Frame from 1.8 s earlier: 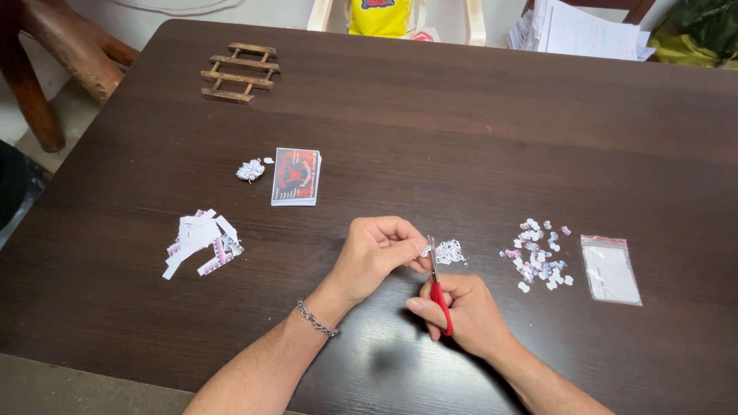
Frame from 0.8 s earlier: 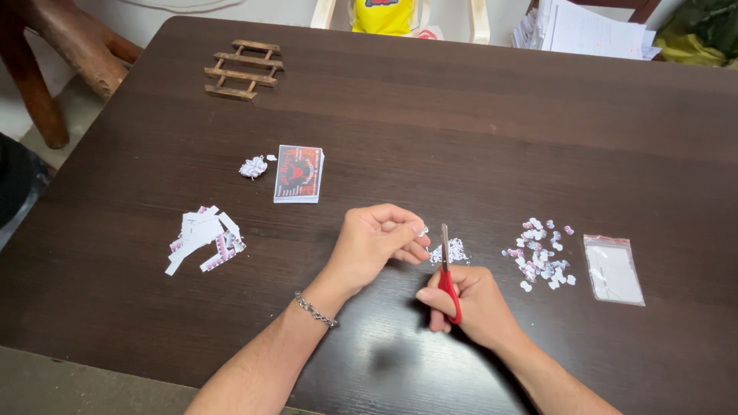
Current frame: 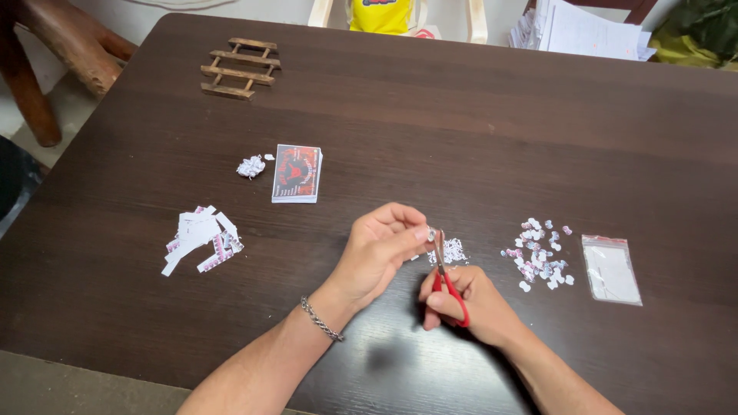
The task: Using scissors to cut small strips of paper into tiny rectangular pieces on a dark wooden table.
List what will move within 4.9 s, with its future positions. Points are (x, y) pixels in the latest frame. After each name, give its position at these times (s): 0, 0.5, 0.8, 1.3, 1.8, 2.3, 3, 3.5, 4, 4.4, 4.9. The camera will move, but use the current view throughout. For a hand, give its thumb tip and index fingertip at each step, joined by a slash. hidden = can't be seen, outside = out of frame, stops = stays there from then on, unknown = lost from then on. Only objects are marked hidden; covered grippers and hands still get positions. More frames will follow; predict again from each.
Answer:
left hand: (426, 233)/(422, 225) (431, 239)/(423, 227) (432, 238)/(422, 227) (432, 242)/(423, 226) (432, 242)/(423, 225) (437, 248)/(426, 225) (429, 239)/(417, 217) stops
right hand: (424, 297)/(427, 306) (417, 288)/(427, 303) (414, 288)/(427, 301) (415, 286)/(428, 303) (414, 287)/(427, 304) (417, 283)/(439, 307) (414, 287)/(438, 310) stops

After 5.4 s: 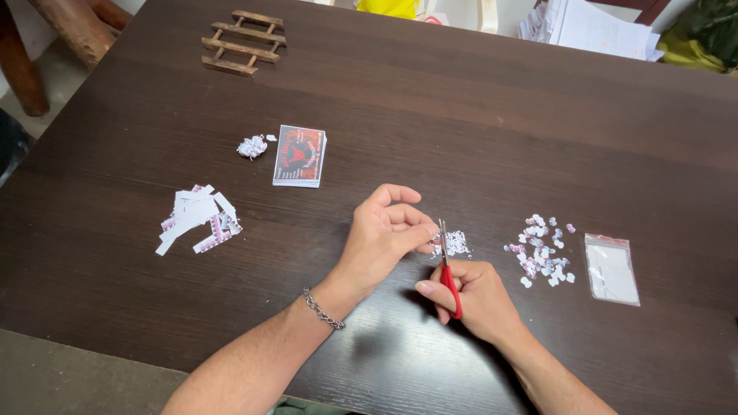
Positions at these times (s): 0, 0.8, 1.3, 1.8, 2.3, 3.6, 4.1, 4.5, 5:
red-handled scissors: (445, 269) (453, 267) (448, 319) (454, 313) (499, 262) (428, 287) (425, 297) (404, 322) (409, 312)
tiny printed paper piece: (438, 233) (426, 222) (502, 236) stops
short printed paper strip: hidden (415, 244) (415, 244) (415, 244) hidden (394, 227) (412, 270) (369, 278) (395, 274)
left hand: (435, 227)/(419, 202) (424, 220)/(408, 194) (504, 235)/(514, 216) (425, 231)/(438, 208) (418, 242)/(436, 227) (394, 234)/(392, 230) (419, 286)/(418, 287) (372, 288)/(387, 299) (390, 283)/(390, 289)
right hand: (417, 284)/(444, 309) (430, 291)/(439, 301) (454, 367)/(444, 359) (461, 358)/(451, 354) (510, 286)/(469, 301) (403, 321)/(407, 307) (397, 324)/(414, 316) (380, 363)/(398, 339) (386, 346)/(395, 342)

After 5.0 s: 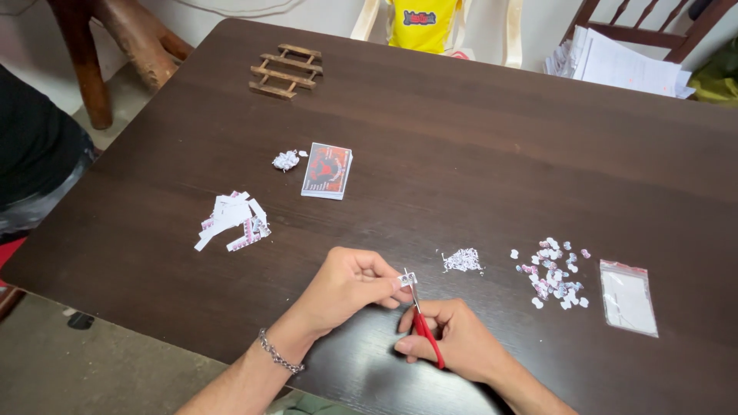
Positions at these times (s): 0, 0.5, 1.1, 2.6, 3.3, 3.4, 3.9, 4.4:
left hand: (400, 282)/(401, 289) (400, 287)/(402, 291) (401, 281)/(399, 287) (407, 282)/(413, 287) (403, 272)/(408, 266) (406, 275)/(405, 266) (403, 281)/(395, 265) (404, 282)/(395, 265)
right hand: (394, 344)/(403, 342) (393, 339)/(406, 343) (392, 339)/(412, 348) (402, 327)/(415, 340) (397, 338)/(412, 341) (393, 336)/(411, 341) (401, 335)/(413, 341) (400, 334)/(416, 342)

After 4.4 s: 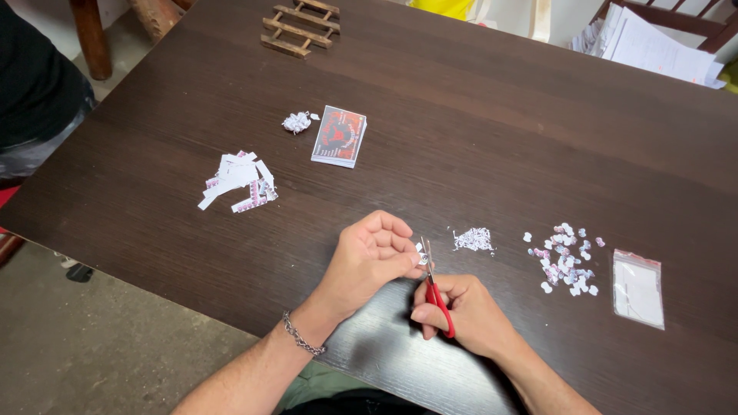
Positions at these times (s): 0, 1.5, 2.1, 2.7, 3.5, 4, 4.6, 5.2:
short printed paper strip: (422, 261) (418, 251) (425, 257) (421, 252) (417, 253) (410, 246) (426, 248) (427, 249)
left hand: (417, 258)/(408, 240) (413, 248)/(400, 224) (422, 258)/(407, 234) (417, 251)/(402, 227) (415, 248)/(399, 224) (412, 248)/(403, 240) (424, 248)/(418, 237) (427, 250)/(417, 236)
right hand: (407, 310)/(424, 319) (401, 312)/(434, 322) (406, 305)/(432, 323) (404, 306)/(440, 324) (403, 309)/(438, 325) (413, 307)/(429, 315) stops

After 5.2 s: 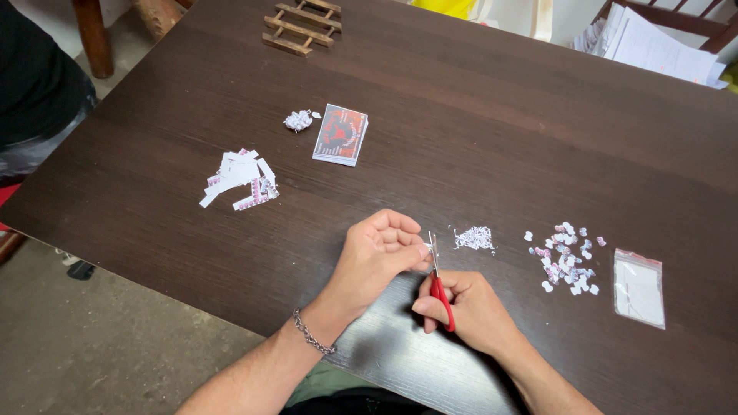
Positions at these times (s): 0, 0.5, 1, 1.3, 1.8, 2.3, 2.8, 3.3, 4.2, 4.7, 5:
short printed paper strip: (428, 248) (427, 247) (420, 241) (419, 247) (423, 253) (415, 236) (428, 246) (428, 247) stops
left hand: (427, 249)/(417, 235) (426, 247)/(419, 240) (418, 240)/(420, 222) (417, 246)/(405, 216) (421, 254)/(411, 218) (411, 243)/(395, 214) (424, 246)/(402, 219) (423, 247)/(404, 222) (429, 249)/(408, 228) (430, 250)/(410, 231) (432, 252)/(414, 232)
right hand: (409, 301)/(425, 315) (410, 301)/(429, 318) (408, 308)/(425, 318) (418, 320)/(424, 317) (409, 315)/(428, 321) (414, 301)/(426, 312) (405, 310)/(423, 314) (407, 303)/(425, 316) stops

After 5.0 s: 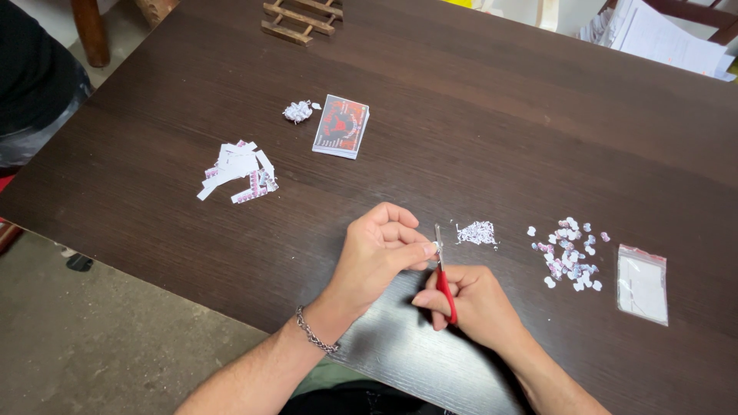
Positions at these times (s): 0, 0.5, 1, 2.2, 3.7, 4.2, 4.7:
red-handled scissors: (442, 273) (486, 251) (488, 246) (439, 356) (509, 238) (475, 252) (475, 254)
tiny white paper square: (422, 239) (422, 239) hidden (438, 237) (466, 240) (489, 221) (482, 223)
left hand: (433, 248)/(415, 227) (426, 257)/(411, 237) (430, 251)/(414, 225) (432, 231)/(455, 217) (462, 241)/(467, 241) (482, 222)/(481, 235) (476, 224)/(477, 233)
right hand: (411, 295)/(435, 314) (440, 265)/(456, 237) (444, 263)/(457, 240) (462, 400)/(426, 385) (467, 250)/(478, 231) (446, 268)/(452, 270) (443, 268)/(453, 280)

